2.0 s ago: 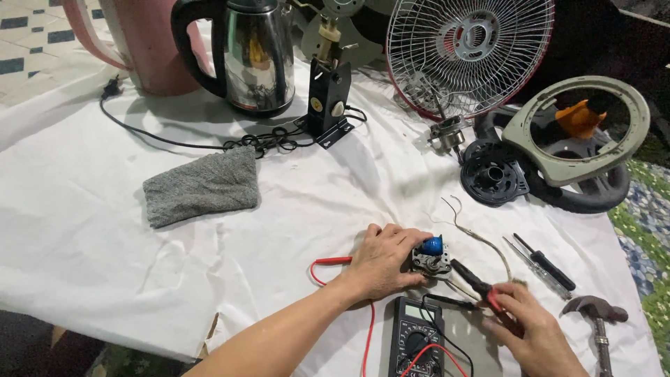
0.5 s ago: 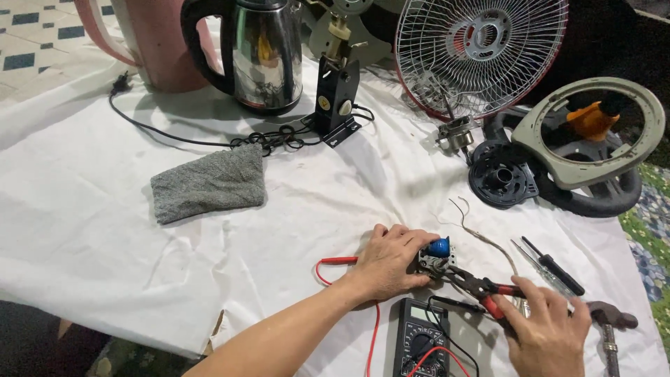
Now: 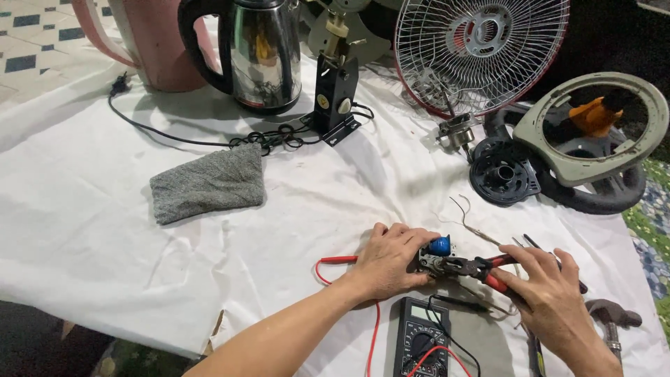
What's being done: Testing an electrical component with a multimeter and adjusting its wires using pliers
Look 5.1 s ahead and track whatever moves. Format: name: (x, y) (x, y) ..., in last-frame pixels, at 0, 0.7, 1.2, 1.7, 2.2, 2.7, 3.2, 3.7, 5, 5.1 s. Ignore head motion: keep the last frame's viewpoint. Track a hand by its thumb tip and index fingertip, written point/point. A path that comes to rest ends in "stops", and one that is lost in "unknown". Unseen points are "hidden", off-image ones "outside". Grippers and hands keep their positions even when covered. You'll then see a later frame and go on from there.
red and black handled pliers: (485, 270) (470, 290) (490, 269) (483, 264) (478, 263) (474, 264) (479, 276) (485, 286) (493, 285) (488, 278)
right hand: (507, 292)/(494, 272) (481, 343)/(486, 304) (518, 292)/(500, 272) (507, 283)/(491, 267) (506, 277)/(482, 266) (500, 282)/(477, 267) (504, 301)/(495, 281) (512, 317)/(498, 290) (528, 323)/(504, 296) (531, 313)/(501, 285)

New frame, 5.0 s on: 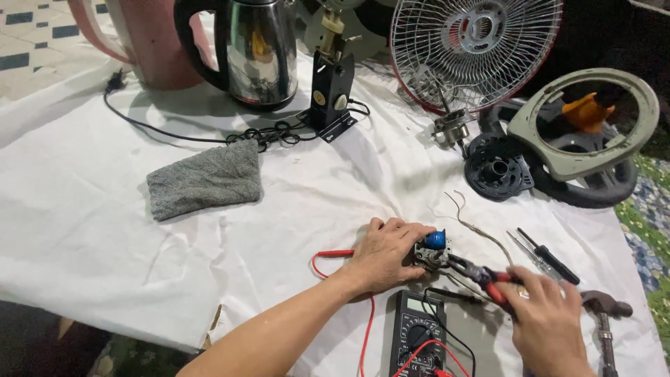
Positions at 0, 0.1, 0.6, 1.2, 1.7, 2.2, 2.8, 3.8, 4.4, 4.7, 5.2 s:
red and black handled pliers: (488, 279) (484, 272) (478, 260) (468, 263) (470, 281) (484, 263) (470, 261) (479, 273) (465, 258) (459, 282) (478, 288)
right hand: (523, 315)/(498, 289) (526, 306)/(496, 278) (517, 280)/(488, 264) (512, 280)/(485, 261) (483, 320)/(484, 286) (528, 290)/(495, 266) (518, 284)/(486, 260) (533, 303)/(489, 279) (518, 270)/(479, 260) (493, 324)/(476, 293) (498, 328)/(489, 298)

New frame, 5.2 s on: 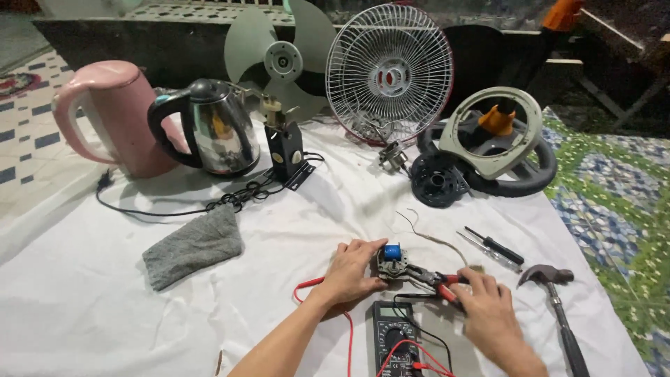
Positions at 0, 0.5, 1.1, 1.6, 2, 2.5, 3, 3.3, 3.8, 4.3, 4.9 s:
red and black handled pliers: (440, 282) (430, 264) (421, 261) (421, 284) (433, 269) (424, 263) (425, 289) (440, 267) (431, 265) (428, 263) (425, 258)
right hand: (463, 312)/(450, 287) (476, 269)/(437, 263) (461, 262)/(429, 258) (455, 319)/(439, 295) (457, 288)/(442, 273) (432, 282)/(430, 265) (458, 324)/(441, 300) (453, 295)/(447, 273) (469, 279)/(437, 266) (456, 277)/(433, 264) (466, 262)/(431, 256)

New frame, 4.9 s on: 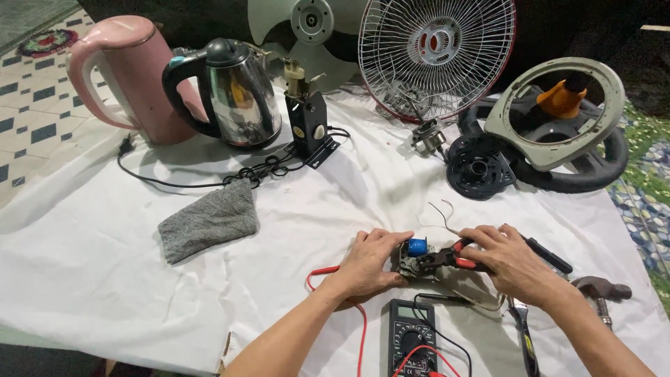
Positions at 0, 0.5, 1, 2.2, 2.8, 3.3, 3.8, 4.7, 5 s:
red and black handled pliers: (453, 257) (452, 273) (454, 291) (454, 285) (470, 273) (459, 264) (449, 278) (454, 275) (446, 288)
right hand: (501, 266)/(461, 255) (491, 301)/(471, 282) (474, 322)/(468, 299) (472, 313)/(468, 292) (508, 304)/(482, 279) (511, 281)/(469, 267) (472, 307)/(464, 282) (502, 309)/(468, 281) (478, 326)/(463, 296)

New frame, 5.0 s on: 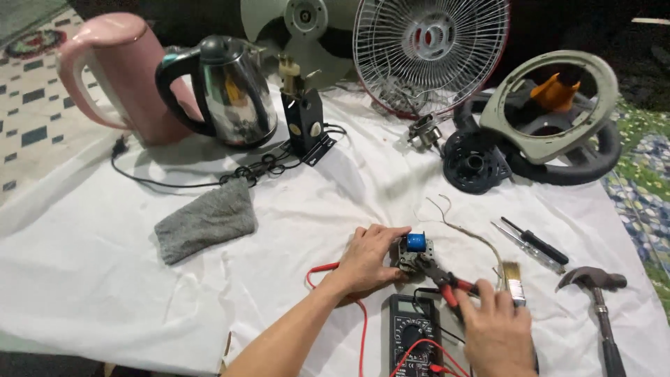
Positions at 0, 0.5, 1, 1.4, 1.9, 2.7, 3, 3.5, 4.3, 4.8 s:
red and black handled pliers: (446, 282) (460, 273) (459, 261) (456, 256) (449, 284) (457, 258) (457, 257) (455, 275) (455, 255) (447, 275)
right hand: (478, 319)/(463, 290) (478, 306)/(469, 282) (499, 286)/(469, 266) (494, 275)/(463, 261) (479, 323)/(463, 293) (507, 285)/(464, 265) (504, 277)/(460, 263) (470, 302)/(466, 279) (511, 278)/(462, 260) (471, 308)/(461, 285)

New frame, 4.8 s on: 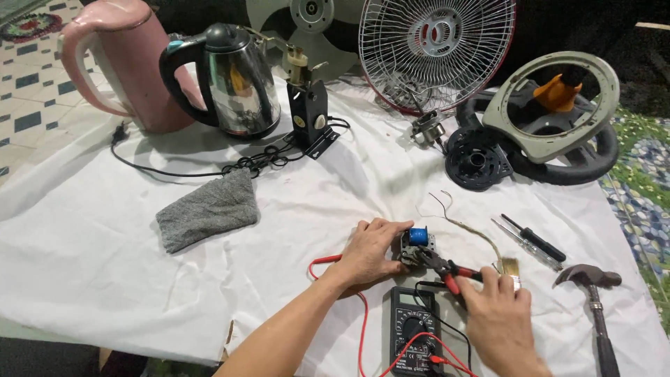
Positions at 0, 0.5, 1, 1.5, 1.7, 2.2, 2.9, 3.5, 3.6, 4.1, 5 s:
red and black handled pliers: (448, 271) (460, 270) (454, 253) (444, 278) (460, 275) (459, 252) (459, 253) (449, 274) (446, 273) (460, 255) (459, 275)
right hand: (471, 304)/(461, 281) (484, 305)/(468, 279) (488, 274)/(461, 257) (462, 324)/(459, 289) (499, 317)/(472, 282) (515, 276)/(470, 259) (512, 271)/(468, 257) (471, 305)/(468, 288) (475, 309)/(465, 289) (514, 284)/(474, 261) (504, 315)/(473, 281)

